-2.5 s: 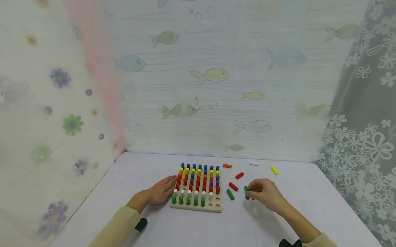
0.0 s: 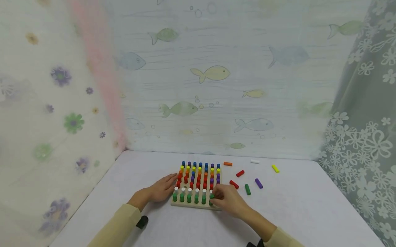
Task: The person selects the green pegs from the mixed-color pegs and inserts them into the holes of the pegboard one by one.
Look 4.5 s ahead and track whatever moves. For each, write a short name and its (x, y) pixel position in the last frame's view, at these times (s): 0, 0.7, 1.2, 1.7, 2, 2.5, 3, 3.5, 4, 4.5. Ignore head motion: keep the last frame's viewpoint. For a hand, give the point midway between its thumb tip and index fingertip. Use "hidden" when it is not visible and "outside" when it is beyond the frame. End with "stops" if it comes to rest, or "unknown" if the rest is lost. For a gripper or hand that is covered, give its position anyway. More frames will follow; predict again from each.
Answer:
right hand: (209, 199) (211, 210) (222, 207) (239, 191) (243, 185) (245, 184) (244, 186) (244, 187) (243, 187) (240, 191)

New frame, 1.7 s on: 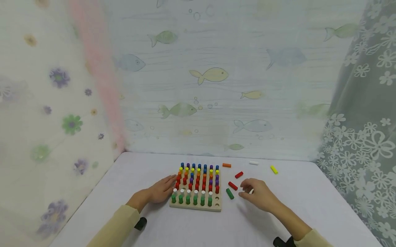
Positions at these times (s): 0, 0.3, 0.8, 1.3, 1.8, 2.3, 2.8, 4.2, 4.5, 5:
green peg: (247, 191) (247, 191) (247, 191) (245, 189) (246, 190) (246, 190) (242, 193) (222, 198) (220, 201) (217, 200)
right hand: (238, 191) (242, 186) (244, 185) (243, 187) (243, 188) (242, 188) (240, 192) (220, 197) (217, 200) (213, 200)

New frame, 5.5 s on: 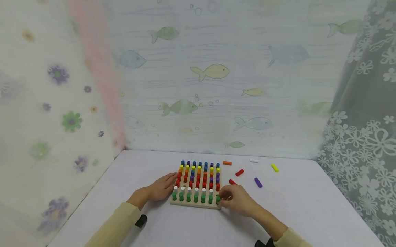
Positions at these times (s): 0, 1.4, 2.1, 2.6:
right hand: (216, 200) (228, 194) (230, 194) (224, 199)

